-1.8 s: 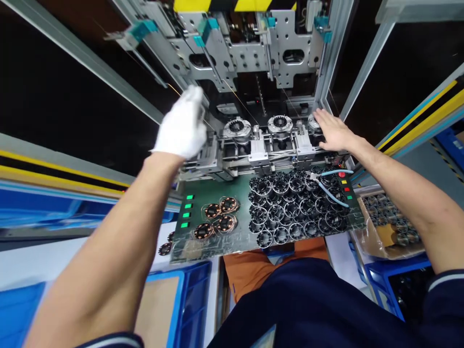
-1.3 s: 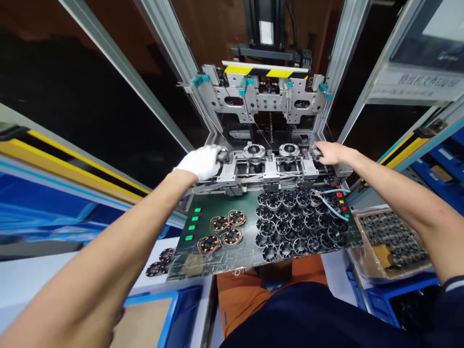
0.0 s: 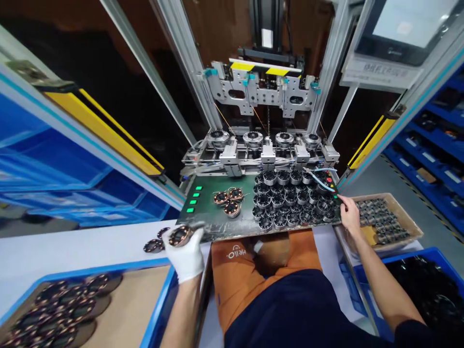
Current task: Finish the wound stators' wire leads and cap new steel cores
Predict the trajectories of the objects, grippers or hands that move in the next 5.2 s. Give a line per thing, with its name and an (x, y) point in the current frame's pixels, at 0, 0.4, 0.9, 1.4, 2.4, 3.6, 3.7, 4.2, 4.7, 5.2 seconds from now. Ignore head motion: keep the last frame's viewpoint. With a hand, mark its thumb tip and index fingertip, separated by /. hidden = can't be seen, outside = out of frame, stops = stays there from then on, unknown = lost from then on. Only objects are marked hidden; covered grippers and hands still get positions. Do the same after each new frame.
copper-wound stator: (221, 245) (239, 286) (258, 315) (256, 295) (253, 267) (257, 287) (261, 285) (256, 292) (274, 274) (280, 286)
right hand: (334, 202)/(337, 196) (335, 218)/(329, 207) (289, 332)/(286, 339) (280, 294)/(282, 302) (274, 307)/(290, 312) (278, 276)/(273, 281) (280, 271)/(271, 272) (268, 284)/(278, 287) (281, 270)/(298, 276) (296, 296)/(291, 277)

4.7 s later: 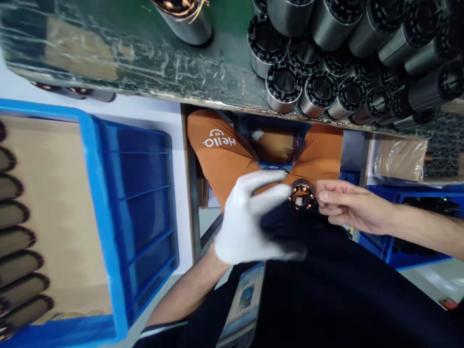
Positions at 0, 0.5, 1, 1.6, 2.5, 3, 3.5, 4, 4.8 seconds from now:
copper-wound stator: (302, 196) (302, 207) (299, 209) (294, 201) (91, 17) stops
copper-wound stator: (185, 15) (185, 15) (185, 15) (185, 15) (180, 31) (219, 202) (220, 195) (253, 179) (202, 178)
right hand: (315, 192)/(336, 202) (337, 235)/(326, 203) (332, 231)/(339, 201) (328, 228)/(332, 214) (177, 46)/(196, 60) (279, 194)/(232, 189) unknown

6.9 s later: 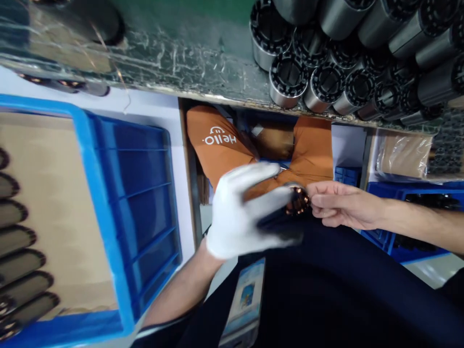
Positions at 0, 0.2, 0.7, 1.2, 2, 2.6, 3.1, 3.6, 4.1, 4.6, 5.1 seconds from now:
copper-wound stator: (297, 200) (295, 214) (300, 204) (300, 208) (186, 130) (218, 31) stops
copper-wound stator: hidden hidden hidden hidden outside (302, 214) (252, 181) (249, 180) (246, 178) (216, 170) (262, 196)
left hand: (301, 229)/(285, 206) (306, 221)/(306, 220) (309, 209)/(308, 210) (310, 208)/(305, 195) (220, 140)/(173, 100) (291, 283)/(293, 148) (297, 196)/(284, 159) unknown
right hand: (307, 203)/(325, 206) (320, 201)/(340, 218) (310, 211)/(336, 211) (316, 208)/(334, 216) outside (310, 214)/(315, 219) (319, 201)/(305, 203) (302, 222)/(304, 217) (292, 210)/(316, 221) (289, 231)/(308, 239) (254, 179)/(277, 181)

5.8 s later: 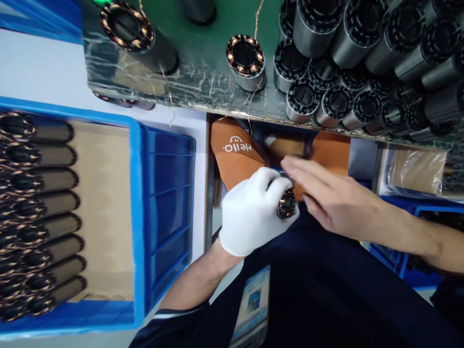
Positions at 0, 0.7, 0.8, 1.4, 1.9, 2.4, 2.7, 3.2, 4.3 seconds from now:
copper-wound stator: (285, 202) (309, 192) (309, 207) (314, 213) (309, 209) (264, 197) (161, 137) (194, 55) (194, 55)
copper-wound stator: (197, 9) (197, 9) (197, 9) (197, 9) (197, 9) (197, 9) outside (291, 194) (277, 201)
right hand: (310, 188)/(283, 166) (322, 207)/(343, 216) (322, 202)/(337, 213) (337, 231)/(340, 224) (342, 238)/(340, 212) (290, 174)/(287, 161) (197, 8)/outside (293, 204)/(290, 201) unknown

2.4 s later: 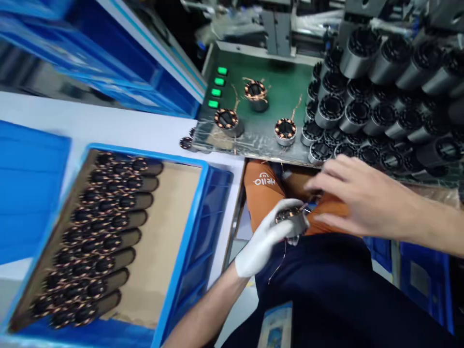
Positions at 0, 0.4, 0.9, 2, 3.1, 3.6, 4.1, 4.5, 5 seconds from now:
copper-wound stator: (291, 221) (228, 177) (256, 131) stops
copper-wound stator: (256, 95) (260, 97) (315, 219) (303, 223) (295, 213) (299, 224) (292, 216) (300, 210) (306, 222)
left hand: (297, 224)/(301, 208) (246, 181)/(225, 160) (294, 207)/(279, 147) (317, 236)/(317, 236) (333, 232)/(308, 207) (318, 236)/(307, 207) (322, 229)/(310, 216) (314, 205)/(309, 201) (329, 233)/(315, 187)
right hand: (312, 203)/(310, 193) (259, 106)/(260, 99) (316, 226)/(313, 224) unknown

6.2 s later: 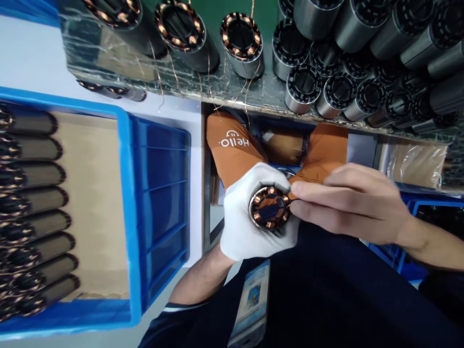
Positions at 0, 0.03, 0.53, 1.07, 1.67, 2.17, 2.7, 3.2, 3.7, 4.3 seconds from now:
copper-wound stator: (270, 208) (272, 212) (285, 214) (306, 197) (312, 208) (303, 198) (291, 198) (268, 195) (254, 185) (266, 200)
blue-handled wire cutters: hidden hidden hidden hidden hidden hidden hidden outside (436, 85) (310, 191)
left hand: (291, 206)/(286, 196) (290, 204)/(287, 195) (293, 208)/(297, 200) (304, 215)/(295, 211) (312, 201)/(319, 201) (314, 200)/(313, 197) (306, 208)/(305, 195) (294, 211)/(287, 179) (278, 179)/(260, 158) (299, 201)/(275, 172)
right hand: (314, 196)/(307, 202) (311, 195)/(304, 201) (297, 206)/(303, 212) (315, 197)/(331, 205) (334, 227)/(340, 221) (339, 234)/(340, 209) (363, 180)/(351, 162) outside outside (308, 208)/(288, 176)

